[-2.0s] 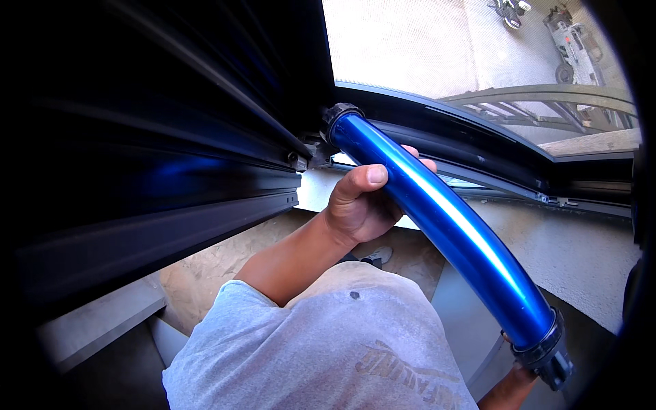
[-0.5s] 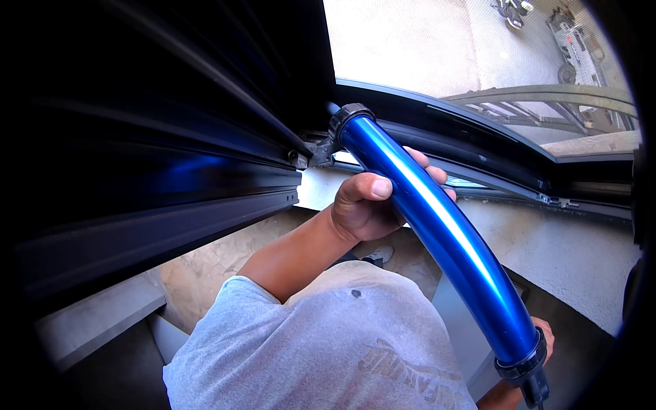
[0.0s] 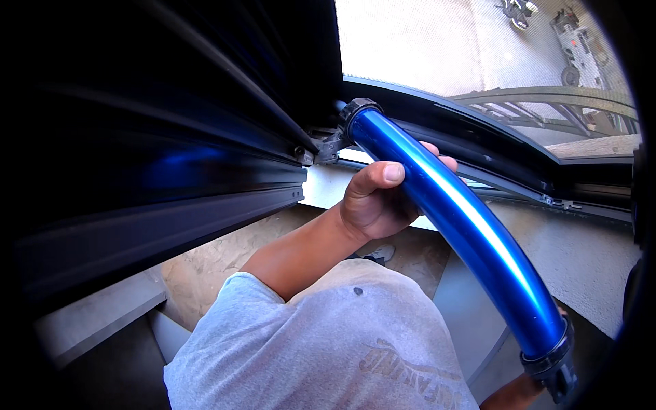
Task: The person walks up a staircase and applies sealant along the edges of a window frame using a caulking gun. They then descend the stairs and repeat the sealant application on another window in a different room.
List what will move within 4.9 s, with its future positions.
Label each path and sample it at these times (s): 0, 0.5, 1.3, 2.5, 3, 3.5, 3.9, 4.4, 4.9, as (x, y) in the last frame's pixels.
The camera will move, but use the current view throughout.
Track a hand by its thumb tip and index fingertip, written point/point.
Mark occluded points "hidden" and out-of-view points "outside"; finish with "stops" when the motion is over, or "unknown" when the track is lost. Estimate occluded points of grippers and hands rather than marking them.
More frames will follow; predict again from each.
blue caulking gun: (475, 234) (489, 228) (472, 232) (475, 195) (480, 214) (484, 217) (480, 233) (475, 284) (496, 289)
left hand: (401, 171)/(437, 144) (401, 168)/(447, 129) (432, 195)/(463, 172) (408, 144)/(436, 143) (412, 164)/(440, 156) (419, 170)/(443, 158) (427, 190)/(445, 176) (448, 263)/(457, 274) (499, 289)/(484, 309)
right hand: (546, 342)/(563, 328) (565, 358)/(588, 334) (508, 372)/(523, 335) (549, 348)/(542, 325) (562, 349)/(551, 318) (581, 349)/(558, 315) (560, 368)/(557, 321) (511, 393)/(523, 351) (500, 319)/(486, 319)

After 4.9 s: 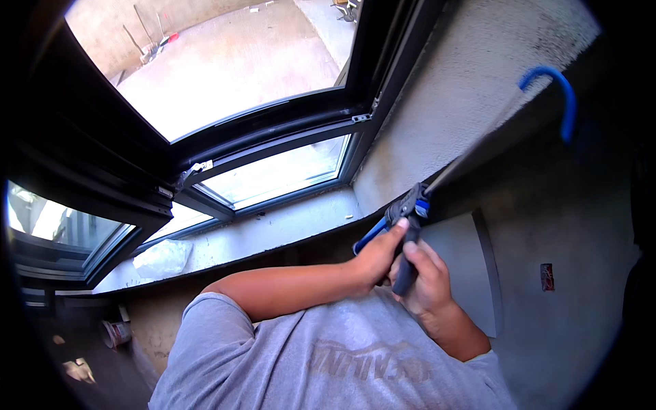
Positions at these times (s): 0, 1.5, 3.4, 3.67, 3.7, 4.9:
blue caulking gun: (395, 218) (251, 179) (267, 164) (265, 160) (265, 160) (280, 165)
left hand: (399, 218)/(407, 245) (184, 307)/(185, 280) (171, 282)/(184, 270) (175, 278)/(187, 270) (175, 278)/(187, 270) (185, 291)/(198, 281)
right hand: (419, 240)/(405, 250) (337, 112)/(316, 116) (355, 101)/(323, 115) (353, 99)/(320, 117) (353, 99)/(320, 117) (347, 105)/(316, 126)

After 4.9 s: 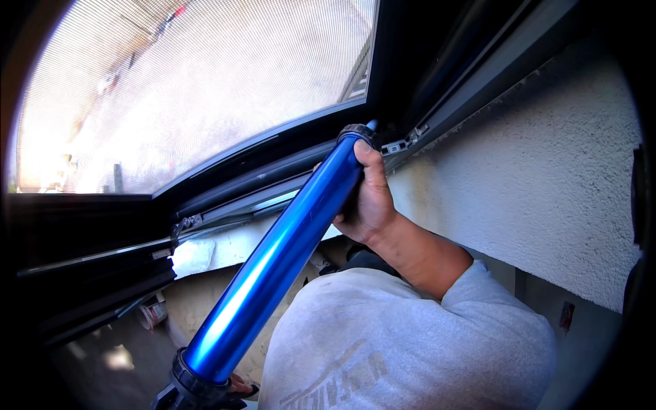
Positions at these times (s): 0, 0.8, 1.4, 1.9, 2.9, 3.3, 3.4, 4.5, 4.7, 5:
blue caulking gun: (279, 258) (242, 257) (227, 246) (230, 246) (224, 250) (220, 254) (220, 256) (232, 282) (248, 318) (255, 339)
left hand: (211, 401)/(219, 371) (189, 406)/(200, 376) (159, 404)/(177, 374) (160, 396)/(178, 368) (153, 391)/(174, 360) (137, 388)/(165, 358) (133, 390)/(162, 361) outside/(134, 409) outside/(174, 386) outside/(200, 387)
right hand: (368, 139)/(326, 166) (361, 126)/(322, 165) (366, 122)/(319, 152) (379, 117)/(327, 150) (370, 130)/(327, 152) (375, 132)/(328, 154) (376, 132)/(328, 155) (379, 176)/(310, 186) (350, 240)/(296, 248) (318, 261)/(289, 271)

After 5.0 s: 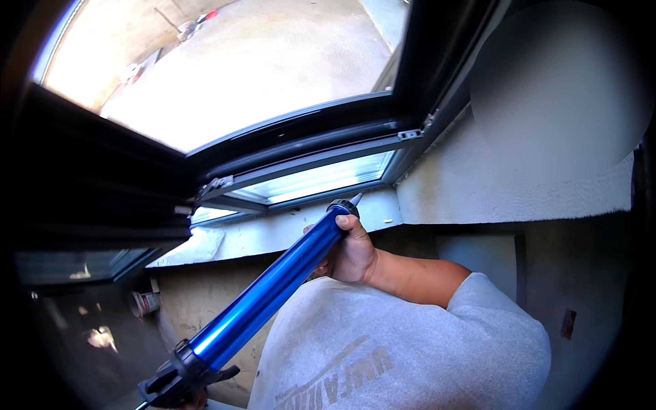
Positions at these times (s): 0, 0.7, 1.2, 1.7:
blue caulking gun: (264, 295) (228, 368) (223, 376) (217, 376)
left hand: (190, 382)/(185, 352) (243, 398)/(242, 397) (239, 389)/(240, 391) (230, 388)/(230, 390)
right hand: (344, 218)/(311, 232) (265, 304)/(267, 309) (228, 273)/(232, 275) (177, 290)/(181, 291)

